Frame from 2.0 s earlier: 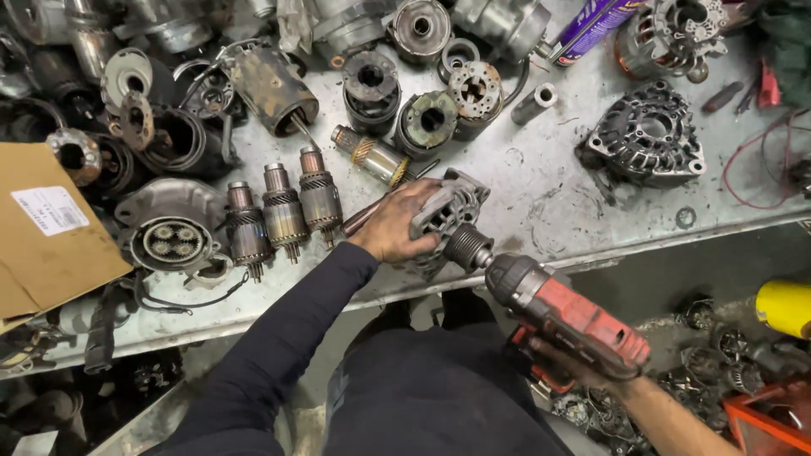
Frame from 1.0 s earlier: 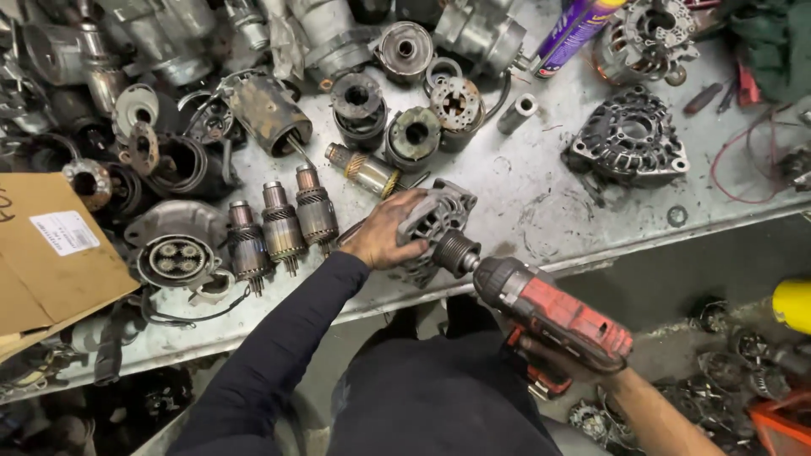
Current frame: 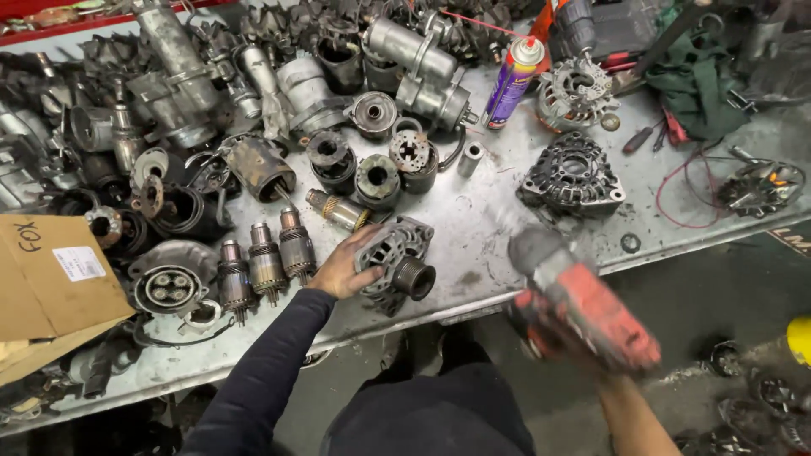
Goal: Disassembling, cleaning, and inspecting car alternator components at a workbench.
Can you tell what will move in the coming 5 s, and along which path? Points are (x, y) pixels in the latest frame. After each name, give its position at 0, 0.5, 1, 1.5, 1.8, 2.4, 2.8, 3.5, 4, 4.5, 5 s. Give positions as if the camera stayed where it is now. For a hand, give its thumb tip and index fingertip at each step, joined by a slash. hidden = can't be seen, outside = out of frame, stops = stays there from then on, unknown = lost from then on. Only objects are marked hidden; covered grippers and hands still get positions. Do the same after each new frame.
red cordless impact wrench: (577, 298) (530, 153) (521, 139) (510, 145) stops
alternator housing with rotor and pulley: (395, 260) (391, 262) (391, 260) (387, 264) (402, 265) (412, 264) (409, 270) (418, 274) (420, 271) (440, 330) (431, 378)
left hand: (380, 273)/(380, 225) (382, 275)/(368, 233) (380, 259)/(351, 225) (379, 264)/(375, 233) (414, 277)/(398, 234) (412, 271)/(399, 231) (411, 279)/(404, 239) (427, 286)/(420, 244) (421, 296)/(411, 250) (341, 281)/(366, 283) (350, 308)/(404, 311)
right hand: (530, 295)/(540, 270) (502, 179)/(507, 165) (492, 165)/(501, 152) (516, 225)/(537, 196) (444, 309)/(465, 257) (444, 288)/(434, 296) (445, 321)/(429, 354) (415, 337)/(418, 318) (423, 322)/(421, 284) (468, 387)/(446, 351) (463, 424)/(424, 375)

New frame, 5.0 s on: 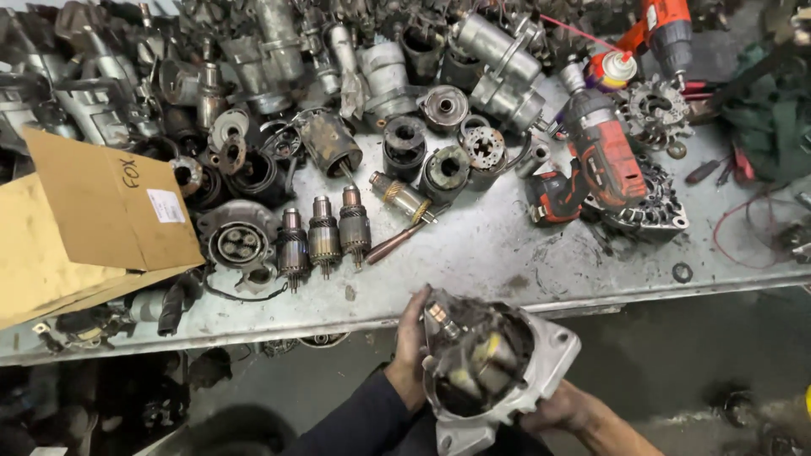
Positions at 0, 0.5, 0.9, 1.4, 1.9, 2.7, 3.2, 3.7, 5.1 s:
alternator housing with rotor and pulley: (492, 367) (475, 368) (474, 396) (451, 388) (440, 413) (439, 404) (440, 401) (327, 342) (459, 385)
left hand: (422, 287)/(474, 297) (408, 294)/(446, 302) (403, 302)/(447, 303) (391, 315)/(439, 311) (379, 324)/(426, 322) (386, 320)/(433, 318) (400, 382)/(424, 335) (296, 309)/(280, 306) (391, 322)/(439, 318)
right hand: (513, 417)/(481, 363) (495, 417)/(478, 366) (488, 445)/(475, 347) outside/(495, 389) (502, 364)/(496, 383) (515, 452)/(476, 400) (485, 369)/(480, 370) (547, 358)/(534, 366) (495, 432)/(493, 370)

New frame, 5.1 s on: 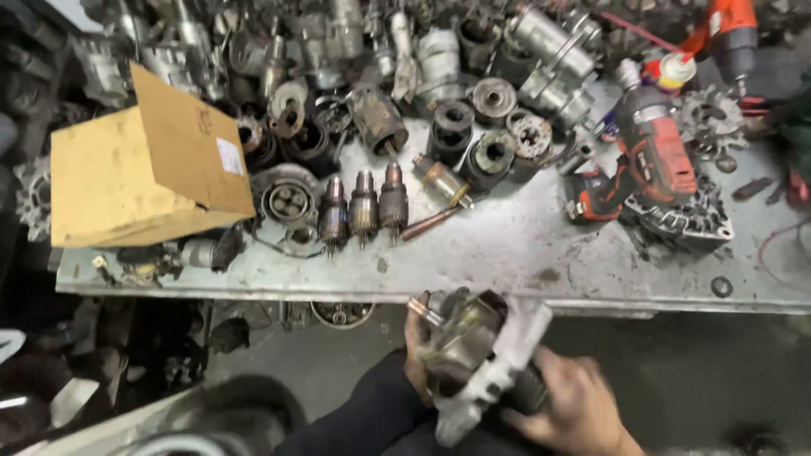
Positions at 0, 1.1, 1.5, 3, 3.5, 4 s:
alternator housing with rotor and pulley: (482, 361) (510, 349) (523, 336) (464, 351) (619, 335) (791, 313)
left hand: (420, 295)/(467, 296) (502, 274)/(502, 265) (486, 265)/(506, 266) (441, 272)/(475, 279) (601, 260)/(617, 286) outside/(805, 253)
right hand: (514, 409)/(517, 351) (578, 312)/(530, 321) (590, 340)/(581, 310) (558, 332)/(530, 338) (688, 366)/(656, 337) outside/(804, 318)

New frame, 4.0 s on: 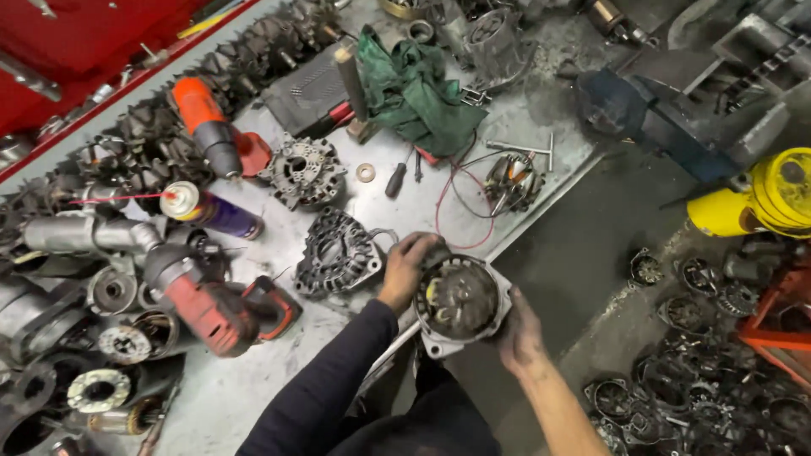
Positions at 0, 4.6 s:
left hand: (428, 241)/(437, 241) outside
right hand: (513, 289)/(487, 280) outside

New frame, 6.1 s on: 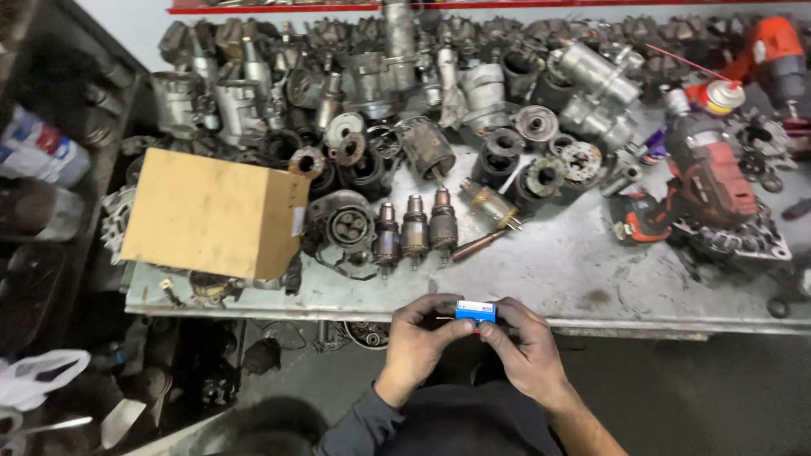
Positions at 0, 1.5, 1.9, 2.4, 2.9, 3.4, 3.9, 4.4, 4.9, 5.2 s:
black-handled screwdriver: (796, 209) (796, 209) (790, 244) (780, 303) (631, 339) (587, 340) (602, 354) (607, 354) (615, 353) (612, 348)
small blue and red bearing box: (475, 312) (594, 296) (584, 306) (586, 260) (556, 285) (535, 281) (527, 277) (531, 285) (535, 285) (549, 294)
left hand: (468, 325)/(458, 302) (590, 289)/(601, 280) (571, 299)/(589, 294) (598, 277)/(586, 234) (576, 294)/(561, 246) (538, 291)/(523, 231) (540, 276)/(516, 232) (534, 289)/(527, 236) (539, 290)/(533, 237) (545, 295)/(545, 237)
right hand: (478, 328)/(479, 316) outside (775, 194)/(780, 208) (784, 323)/(773, 299) (628, 354)/(629, 317) (580, 360)/(594, 325) (594, 369)/(600, 336) (606, 367)/(606, 336) stops

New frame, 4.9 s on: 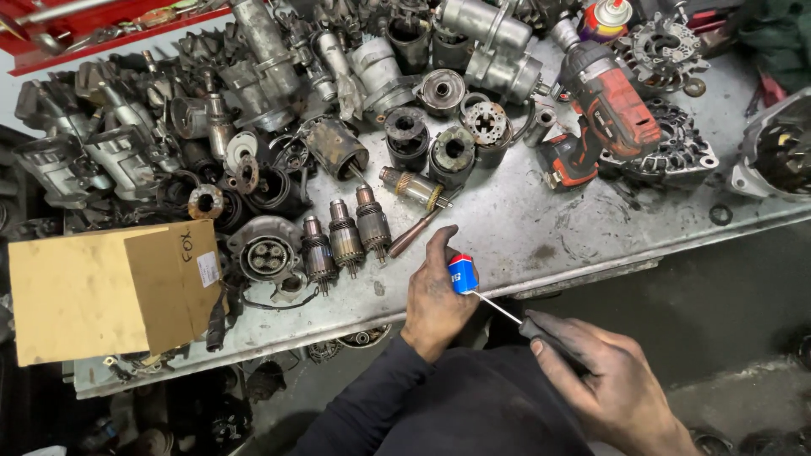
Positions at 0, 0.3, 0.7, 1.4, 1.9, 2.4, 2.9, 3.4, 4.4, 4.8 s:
black-handled screwdriver: (540, 336) (537, 330) (501, 333) (494, 312) (504, 301) (542, 237) (507, 211) (507, 211) (507, 211) (511, 221)
small blue and red bearing box: (463, 274) (476, 281) (471, 274) (470, 272) (463, 283) (432, 302) (470, 299) (476, 310) (380, 204) (404, 225)
left hand: (469, 277)/(448, 224) (475, 282)/(457, 224) (477, 277)/(442, 223) (475, 281)/(457, 263) (464, 295)/(459, 283) (454, 316)/(451, 309) (446, 279)/(473, 268) (451, 274)/(494, 289) (435, 293)/(450, 281) (423, 280)/(443, 273)
right hand: (541, 351)/(537, 315) (538, 347)/(533, 312) (499, 344)/(503, 312) (490, 316)/(494, 295) (498, 310)/(510, 286) (534, 247)/(565, 224) (462, 328)/(477, 281) (459, 331)/(489, 289) (491, 247)/(516, 210) (512, 231)/(523, 213)

